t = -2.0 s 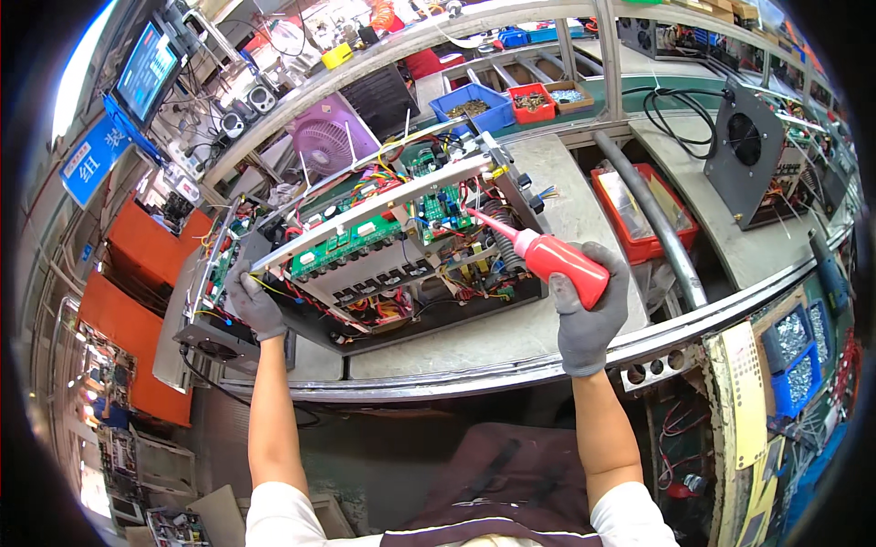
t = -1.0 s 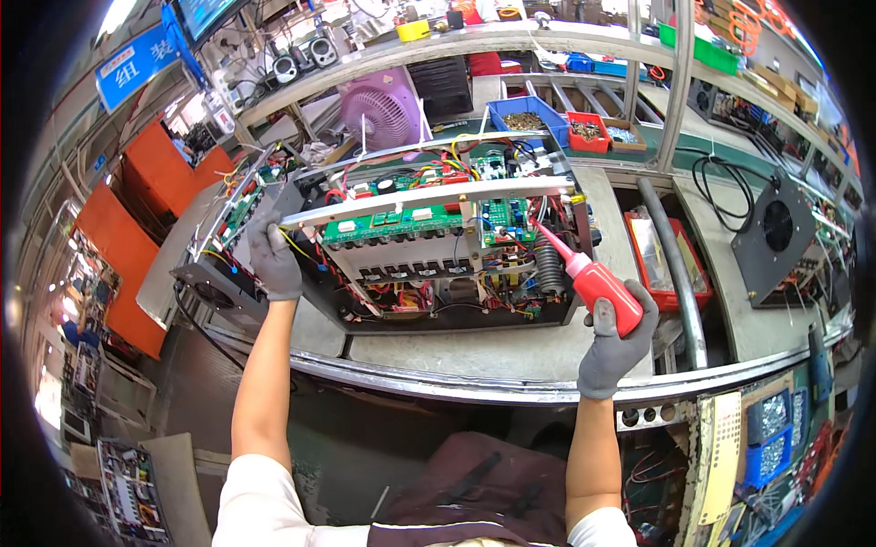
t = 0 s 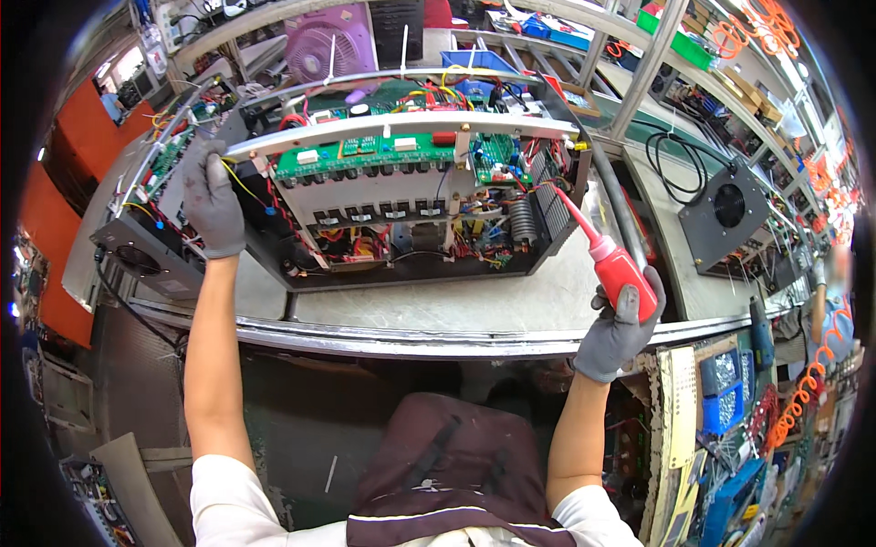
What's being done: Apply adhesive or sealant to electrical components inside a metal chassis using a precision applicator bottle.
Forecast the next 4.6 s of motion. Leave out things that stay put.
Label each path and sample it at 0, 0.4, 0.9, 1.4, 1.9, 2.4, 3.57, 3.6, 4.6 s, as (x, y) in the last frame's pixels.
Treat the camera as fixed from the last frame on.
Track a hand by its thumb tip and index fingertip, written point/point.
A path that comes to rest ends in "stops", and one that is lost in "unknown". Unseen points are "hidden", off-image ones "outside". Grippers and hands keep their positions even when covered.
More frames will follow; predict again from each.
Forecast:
red adhesive applicator bottle: (620, 276) (597, 267) (576, 262) (556, 242) (564, 241) (568, 235) (571, 219) (571, 218) (572, 165)
open metal chassis with circuit boards: (404, 189) (398, 191) (383, 191) (386, 190) (385, 191) (392, 192) (381, 186) (379, 186) (374, 190)
left hand: (212, 158)/(216, 144) (222, 155)/(226, 139) (233, 153)/(235, 141) (238, 152)/(242, 138) (242, 153)/(244, 142) (242, 153)/(245, 141) (244, 153)/(247, 138) stops
right hand: (632, 283)/(647, 268) (597, 277)/(635, 267) (588, 269)/(617, 255) (573, 252)/(583, 233) (577, 251)/(585, 231) (578, 246)/(585, 226) (595, 230)/(603, 203) (595, 230)/(602, 202) (590, 167)/(596, 140)

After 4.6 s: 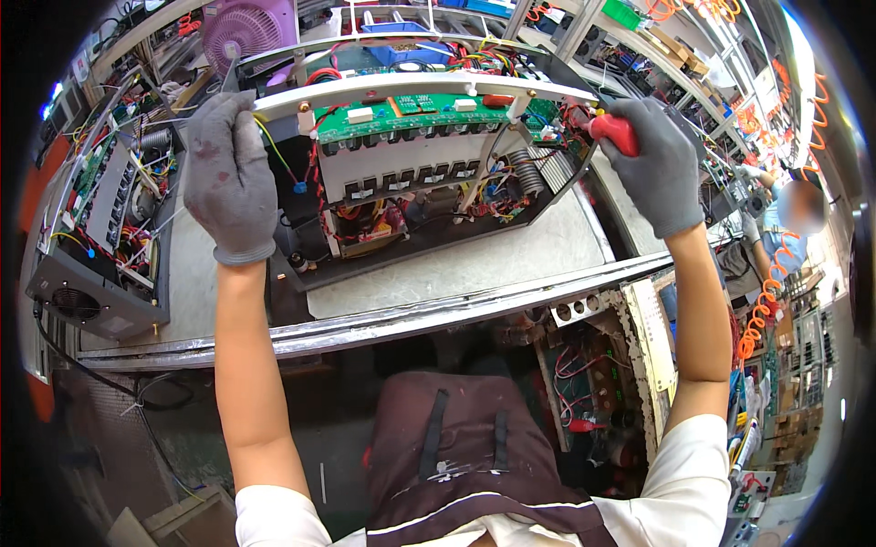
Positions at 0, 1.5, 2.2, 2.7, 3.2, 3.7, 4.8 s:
red adhesive applicator bottle: (613, 133) (662, 311) (703, 321) stops
open metal chassis with circuit boards: (418, 153) (406, 152) (412, 151) (404, 152) (381, 156) (445, 157) (410, 159)
steel combination wrench: (725, 357) (725, 357) (725, 357) (725, 357) (722, 340) (752, 358) (579, 233)
left hand: (243, 114)/(246, 96) (205, 132)/(199, 106) (221, 107)/(205, 101) (217, 102)/(209, 96) (179, 128)/(176, 106) (324, 39)/(320, 12) (626, 111)/(604, 90)
right hand: (609, 132)/(619, 112) (676, 323)/(650, 296) (700, 339)/(711, 331) (691, 405)/(691, 401) (694, 341)/(693, 348) (725, 377)/(724, 362) (570, 269)/(564, 245)

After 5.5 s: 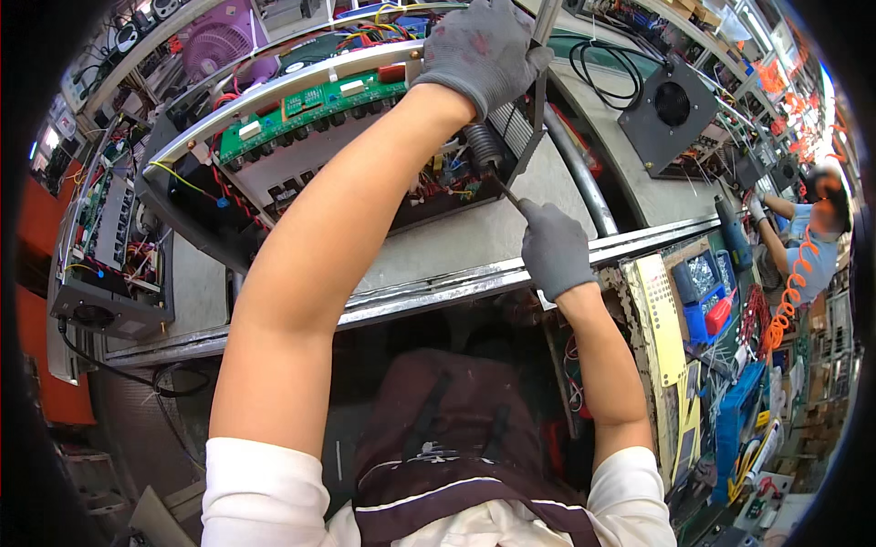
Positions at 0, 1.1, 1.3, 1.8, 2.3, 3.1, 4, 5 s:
open metal chassis with circuit boards: (342, 148) (336, 129) (354, 127) (346, 145) (355, 149) (349, 158) (344, 159) (371, 137)
steel combination wrench: (511, 197) hidden hidden hidden hidden (729, 382) (723, 361) hidden
left hand: (553, 50)/(521, 35) (470, 145)/(475, 124) (503, 148)/(507, 131) (515, 152)/(513, 148) (494, 152)/(486, 143) (136, 224)/(119, 196) (155, 148)/(161, 135) (174, 144)/(174, 140)
right hand: (536, 223)/(524, 207) (491, 173)/(486, 165) (509, 161)/(508, 157) (529, 175)/(528, 178) (509, 166)/(506, 169) (735, 381)/(741, 370) (739, 358)/(747, 353) (555, 23)/(529, 29)

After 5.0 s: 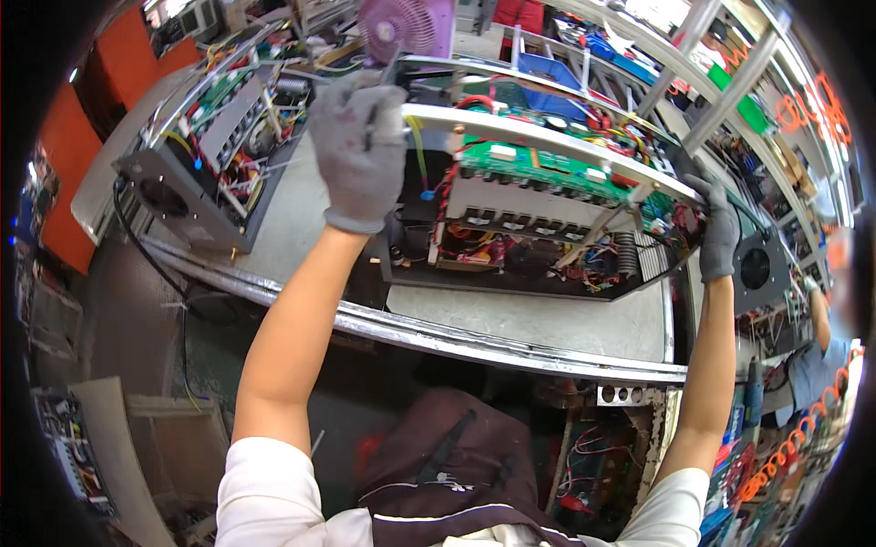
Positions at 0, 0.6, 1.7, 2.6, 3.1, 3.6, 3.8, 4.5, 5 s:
open metal chassis with circuit boards: (534, 198) (568, 207) (593, 238) (570, 207) (575, 187) (589, 188) (535, 189) (599, 250) (627, 256)
black power cable: hidden hidden hidden (414, 112) (396, 113) (321, 139) (269, 264) (486, 462) (489, 408)
left hand: (392, 103)/(391, 98) (339, 93)/(350, 83) (344, 42)/(342, 49) (373, 82)/(399, 82) (414, 105)/(418, 110) (327, 70)/(316, 90) (302, 125)/(306, 157) outside (657, 186)/(656, 166)
right hand: (715, 181)/(691, 171) (687, 181)/(671, 165) (659, 207)/(660, 202) (714, 190)/(709, 178) (734, 185)/(723, 180) (728, 156)/(725, 149) (656, 109)/(644, 92) (680, 414)/(696, 338) (704, 377)/(685, 354)

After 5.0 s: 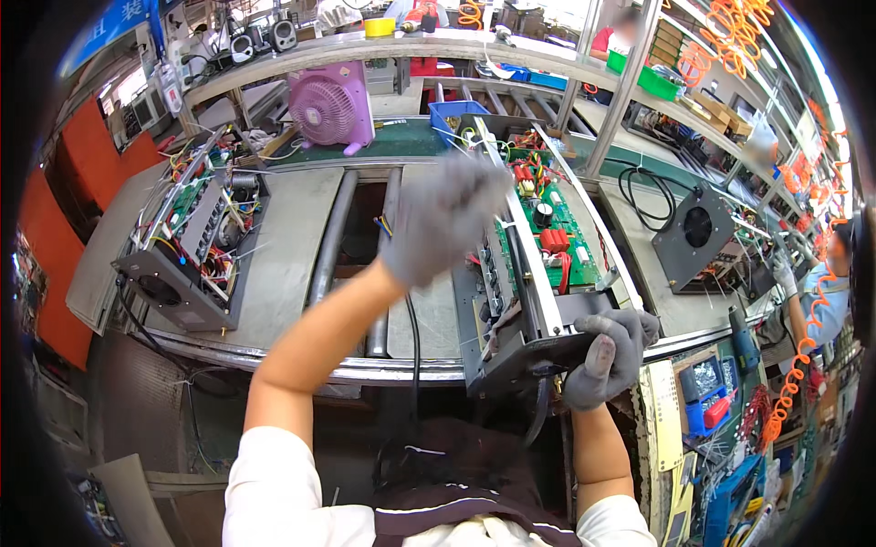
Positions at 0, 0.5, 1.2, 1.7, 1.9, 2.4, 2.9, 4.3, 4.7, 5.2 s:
open metal chassis with circuit boards: (541, 260) (482, 245) (471, 262) (462, 272) (471, 264) (466, 259) (476, 243) (500, 258) (472, 235) (455, 235)
left hand: (499, 202)/(497, 186) (465, 118)/(468, 110) (414, 114)/(413, 104) (404, 114)/(403, 102) (397, 118)/(393, 108) (409, 115)/(404, 106) (380, 134)/(364, 132) (397, 186)/(368, 193) (324, 172)/(319, 155) (311, 176)/(310, 154)
right hand: (595, 338)/(583, 325) (531, 334)/(538, 336) (363, 346)/(392, 344) (368, 357)/(394, 366) (323, 382)/(354, 386) (341, 368)/(363, 363) (623, 242)/(621, 245) (631, 242)/(658, 221) (660, 465)/(692, 460) outside

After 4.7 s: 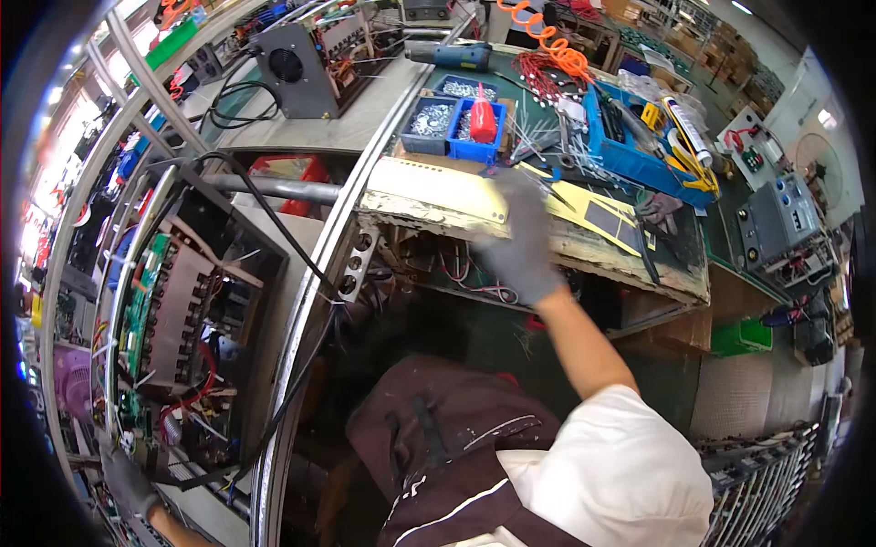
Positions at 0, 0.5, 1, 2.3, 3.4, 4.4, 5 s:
open metal chassis with circuit boards: (185, 321) (182, 336) (178, 345) stops
black-handled cutting pliers: (645, 250) (649, 231) (557, 224) (241, 289) (152, 291) (134, 391) (150, 378)
white cable tie offcuts: hidden hidden hidden (247, 290) (161, 257) (158, 414) (153, 386)
left hand: (105, 438)/(98, 431) (109, 448)/(99, 437) (205, 494)/(189, 485) (239, 280)/(246, 284) (149, 263)/(147, 263) (139, 402)/(141, 389) (146, 381)/(152, 367)
right hand: (472, 227)/(493, 180) (642, 240)/(656, 220) (578, 199)/(550, 186) (277, 273)/(254, 247) (194, 277)/(164, 230) (185, 349)/(149, 330) (184, 351)/(161, 334)

